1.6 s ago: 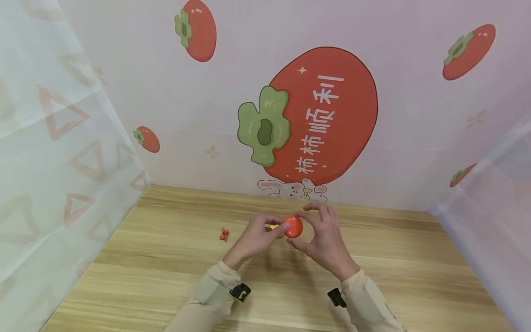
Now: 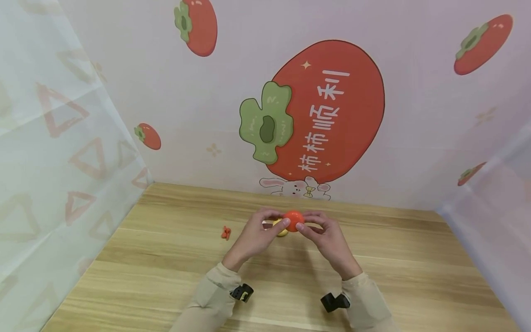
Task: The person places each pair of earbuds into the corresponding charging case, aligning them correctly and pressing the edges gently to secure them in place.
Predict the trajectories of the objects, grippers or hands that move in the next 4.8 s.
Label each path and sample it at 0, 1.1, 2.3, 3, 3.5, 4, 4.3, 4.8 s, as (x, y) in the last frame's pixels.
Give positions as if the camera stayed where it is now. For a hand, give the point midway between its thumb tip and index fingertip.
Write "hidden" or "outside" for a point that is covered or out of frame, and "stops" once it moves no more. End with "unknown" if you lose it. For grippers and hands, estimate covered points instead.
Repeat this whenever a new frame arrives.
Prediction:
red earbud: (227, 234) (227, 234) hidden hidden hidden (230, 224) (231, 221) (242, 209)
left hand: (290, 221) (285, 217) (240, 209) (230, 227) (229, 234) (231, 230) (232, 223) (242, 209)

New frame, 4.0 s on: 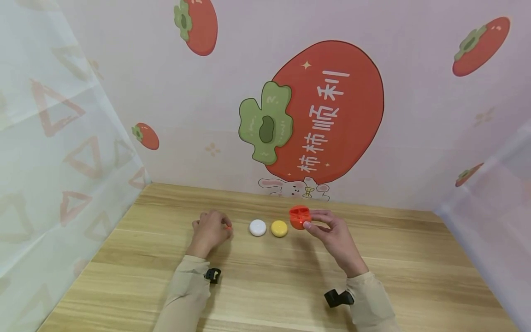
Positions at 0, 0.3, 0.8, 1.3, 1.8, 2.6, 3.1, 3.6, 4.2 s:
red round charging case: (300, 218) (300, 218) (298, 218) (297, 219) (295, 220) (293, 220) (290, 221) stops
red earbud: (229, 225) (230, 222) (242, 210) (252, 207) (255, 209) (268, 212) (275, 214) (278, 215) (283, 220)
left hand: (230, 231) (231, 224) (241, 210) (251, 208) (256, 211) (268, 214) (275, 217) (278, 219) (281, 224)
right hand: (303, 222) (303, 222) (302, 221) (300, 223) (300, 223) (296, 224) (294, 226) stops

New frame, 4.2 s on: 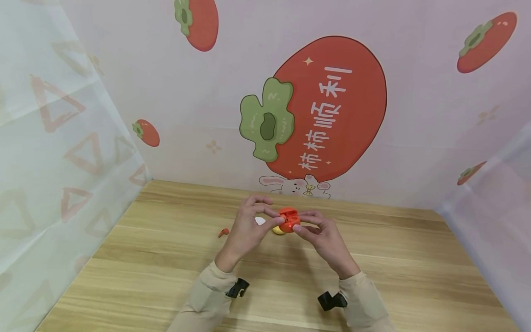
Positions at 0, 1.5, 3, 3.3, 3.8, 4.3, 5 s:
red earbud: (224, 232) hidden hidden hidden hidden (237, 219) (249, 215)
left hand: (282, 222) (256, 211) (226, 234) (225, 231) (230, 225) (238, 221) (251, 218)

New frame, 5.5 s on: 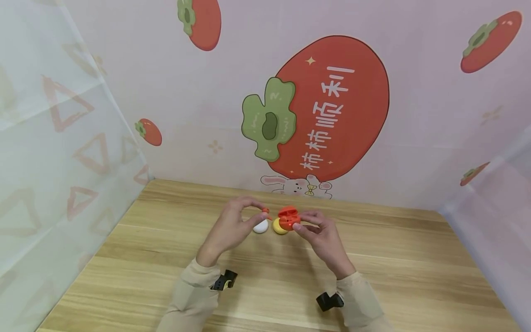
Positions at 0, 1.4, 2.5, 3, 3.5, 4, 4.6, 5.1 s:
red earbud: (266, 212) (281, 218) (286, 221) (285, 221) hidden hidden hidden hidden
left hand: (267, 215) (282, 219) (285, 223) (285, 223) (285, 224) (281, 217) stops

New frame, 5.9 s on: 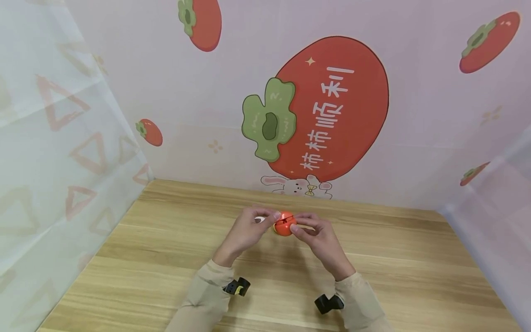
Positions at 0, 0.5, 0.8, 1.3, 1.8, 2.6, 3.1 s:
left hand: (281, 219) (282, 220) (285, 222) (285, 224) (283, 225) (285, 231) (284, 224)

